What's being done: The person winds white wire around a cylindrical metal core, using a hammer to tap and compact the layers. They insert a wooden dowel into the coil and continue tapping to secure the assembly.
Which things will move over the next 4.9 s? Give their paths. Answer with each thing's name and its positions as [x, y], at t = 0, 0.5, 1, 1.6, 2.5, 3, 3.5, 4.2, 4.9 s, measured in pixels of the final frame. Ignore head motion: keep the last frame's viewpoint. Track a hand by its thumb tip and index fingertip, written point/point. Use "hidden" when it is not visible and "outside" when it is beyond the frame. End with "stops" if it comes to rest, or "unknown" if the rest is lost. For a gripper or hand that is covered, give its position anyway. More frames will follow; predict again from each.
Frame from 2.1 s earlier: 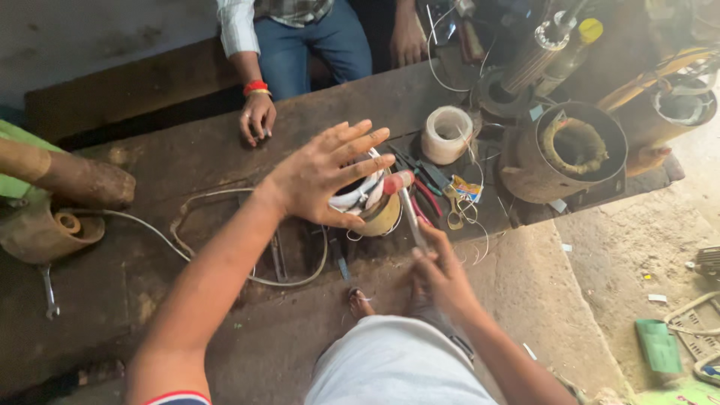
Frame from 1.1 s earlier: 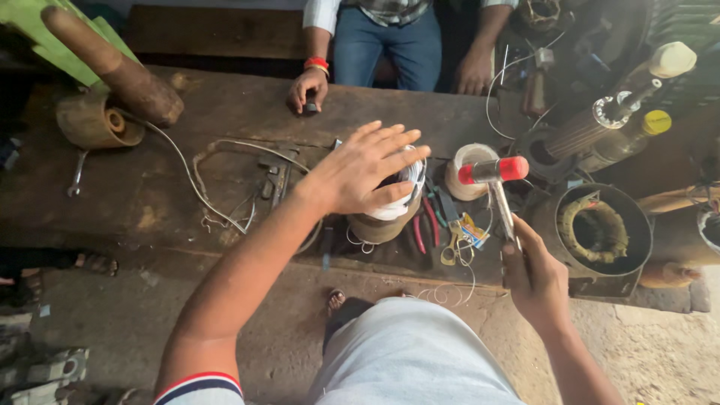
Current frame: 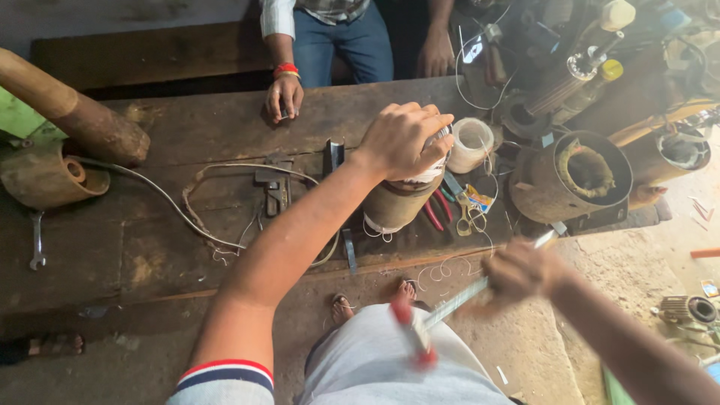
red-tipped mallet with metal handle: [448, 308] [442, 211] [460, 230] [463, 253] [390, 258] [400, 197] [367, 227] [406, 207] [385, 215]
left hand: [447, 140]/[446, 120] [445, 128]/[444, 123] [443, 129]/[442, 124] [443, 127]/[438, 126] [389, 128]/[401, 145] [385, 115]/[420, 142] [383, 112]/[425, 145] [380, 113]/[421, 137] [378, 120]/[419, 135]
right hand: [469, 273]/[482, 254] [496, 228]/[472, 220] [483, 233]/[465, 234] [498, 250]/[474, 257] [445, 247]/[402, 256] [442, 226]/[396, 210] [415, 238]/[373, 230] [453, 241]/[409, 219] [442, 244]/[401, 220]

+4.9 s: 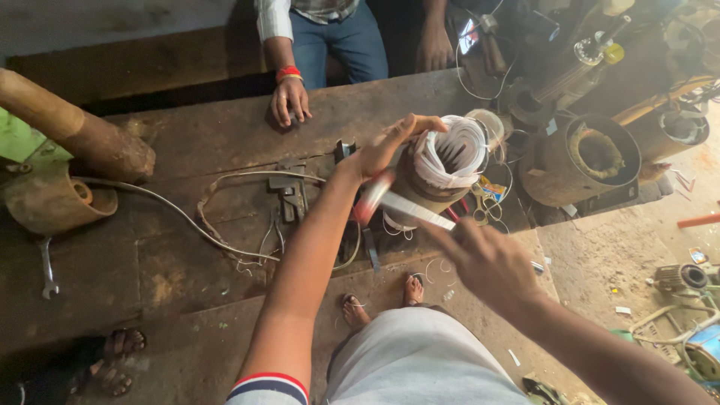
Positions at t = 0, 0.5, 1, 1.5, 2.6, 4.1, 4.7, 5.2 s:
cylindrical metal stator with white wire windings: [434, 175] [429, 170] [434, 168] [432, 155] [436, 155] [426, 132] [416, 141] [420, 141]
red-tipped mallet with metal handle: [409, 209] [473, 217] [497, 288] [484, 196] [495, 167] [448, 203] stops
left hand: [402, 114]/[439, 127] [423, 188]/[429, 124] [428, 193]/[423, 136] [430, 180]/[414, 119] [459, 188]/[405, 135] [422, 127]/[419, 117] [420, 137]/[410, 120] [404, 130]/[412, 131]
right hand: [468, 234]/[428, 214] [505, 238]/[509, 230] [516, 288]/[525, 240] [522, 182]/[521, 181] [509, 192]/[501, 172] [490, 93]/[450, 104] [434, 157]/[442, 130] [458, 112]/[460, 61]

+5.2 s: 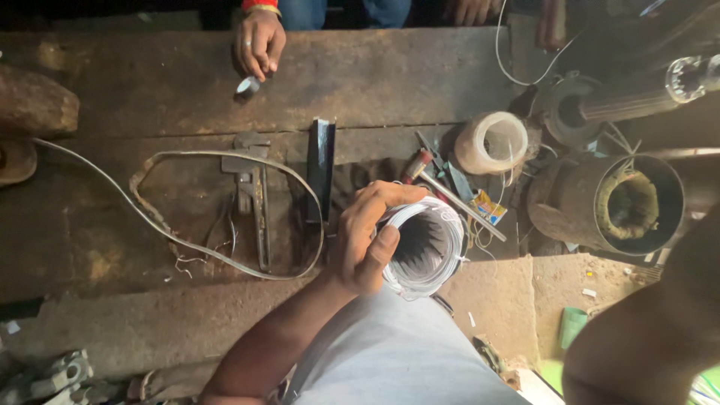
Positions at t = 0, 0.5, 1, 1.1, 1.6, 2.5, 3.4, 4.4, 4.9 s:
cylindrical metal stator with white wire windings: [414, 239] [417, 237] [421, 225] [419, 217] [411, 197] [420, 211] [421, 221] [412, 228] [412, 228]
left hand: [391, 232]/[413, 197] [401, 255]/[414, 193] [426, 295]/[413, 208] [440, 312]/[430, 239] [447, 271]/[406, 265] [436, 244]/[433, 178] [412, 266]/[403, 194] [402, 310]/[380, 238] [365, 277]/[363, 218]
right hand: [486, 213]/[525, 135] [524, 206]/[476, 131] [494, 270]/[501, 183] [460, 283]/[471, 221] [453, 250]/[447, 226] [416, 270]/[457, 174] [538, 254]/[506, 163] [497, 216]/[492, 193] [491, 270]/[493, 225]

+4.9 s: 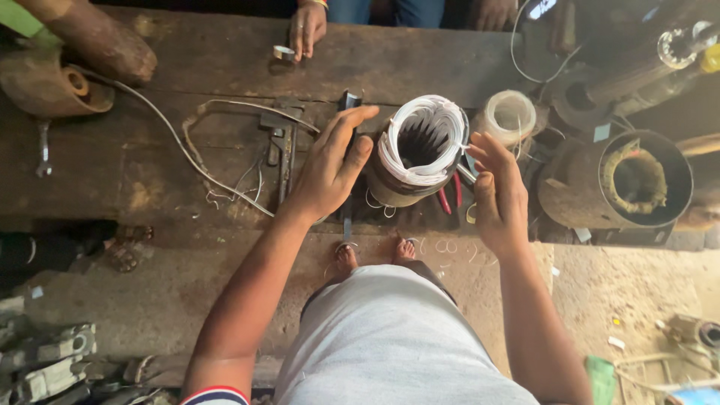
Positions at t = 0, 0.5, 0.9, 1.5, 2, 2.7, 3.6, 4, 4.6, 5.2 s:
cylindrical metal stator with white wire windings: [416, 153] [416, 153] [413, 147] [423, 147] [422, 144] [420, 137] [429, 134] [430, 132] [435, 136] [432, 144]
red-tipped mallet with metal handle: [466, 174] [466, 174] [466, 174] [466, 174] [466, 174] [466, 174] [454, 146] [493, 149] [471, 159] [449, 159]
left hand: [367, 142]/[371, 109] [341, 136]/[356, 113] [378, 82]/[418, 71] [395, 161]/[397, 100] [405, 90]/[424, 84] [466, 155]/[442, 70] [451, 153]/[457, 75] [453, 150]/[457, 74] [460, 148]/[464, 77] [427, 107]/[408, 75]
right hand: [484, 171]/[487, 138] [497, 186]/[505, 151] [469, 134]/[469, 84] [415, 192]/[482, 90] [398, 189]/[450, 89] [462, 162]/[478, 124] [474, 168]/[476, 155] [522, 172]/[496, 152] [511, 174]/[485, 156] [472, 196]/[460, 162]

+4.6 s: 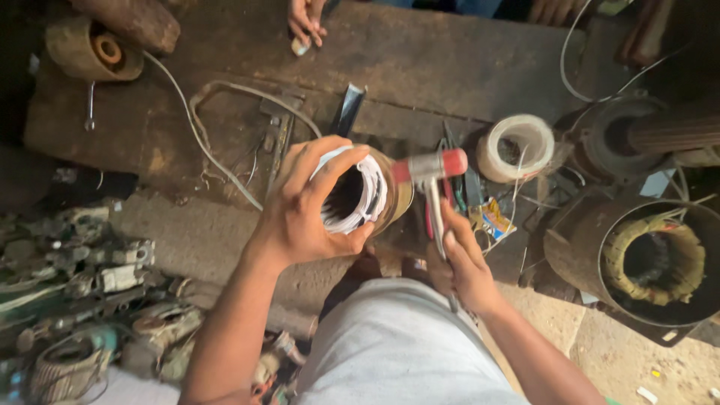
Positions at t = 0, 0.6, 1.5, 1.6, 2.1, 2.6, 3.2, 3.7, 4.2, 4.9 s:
cylindrical metal stator with white wire windings: [358, 191] [337, 206] [317, 211] [318, 218] [358, 231] [438, 271] [349, 255] [262, 221] [356, 196] [326, 213]
red-tipped mallet with metal handle: [434, 202] [435, 184] [441, 217] stops
left hand: [365, 219]/[360, 148] [254, 212]/[294, 141] [213, 218]/[251, 158] [232, 209]/[273, 152] [252, 154]/[318, 131] [379, 193]/[379, 193] [266, 223]/[266, 221] [212, 236]/[190, 227] [248, 231]/[263, 191] [261, 262]/[254, 227]
right hand: [463, 236]/[449, 203] [452, 230]/[443, 191] [394, 51]/[411, 7] [335, 70]/[355, 27] [286, 259]/[304, 237] [458, 336]/[477, 333] [433, 278]/[426, 276] [361, 189]/[368, 175] [385, 189]/[382, 149] [321, 212]/[301, 200]

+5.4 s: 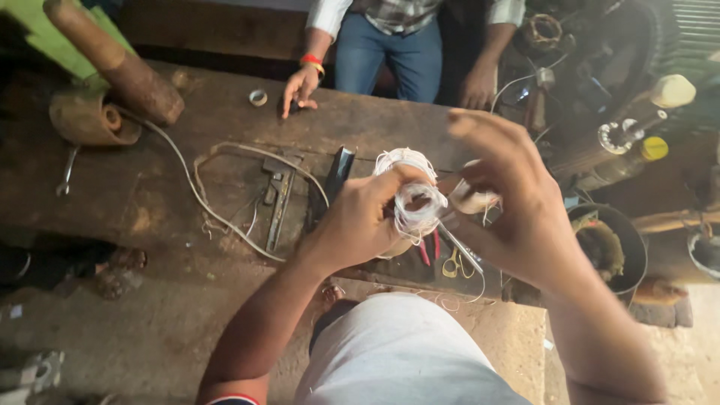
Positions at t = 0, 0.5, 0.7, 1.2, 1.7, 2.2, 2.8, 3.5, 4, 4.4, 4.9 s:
thick tapered wooden dowel: [118, 65] [118, 65] [118, 65] [118, 65] [118, 65] [123, 70] [177, 86] [467, 93] [472, 109] [426, 76] [435, 69]
left hand: [431, 219]/[430, 174] [307, 80]/[294, 73] [288, 93]/[285, 85] [308, 270]/[306, 244] [261, 240]/[258, 229] [130, 77]/[76, 35] [196, 83]/[169, 62] [367, 143]/[376, 105] [413, 100]/[415, 21] [399, 126]/[407, 76] [409, 127]/[413, 81]
right hand: [437, 224]/[451, 151] [491, 347]/[489, 337] [474, 380]/[478, 355] [495, 296]/[502, 289] [510, 251]/[538, 245] [528, 271]/[551, 269] [600, 314]/[617, 311] [485, 101]/[515, 29] [420, 131]/[472, 64] [433, 145]/[442, 85] [466, 109]/[449, 87]

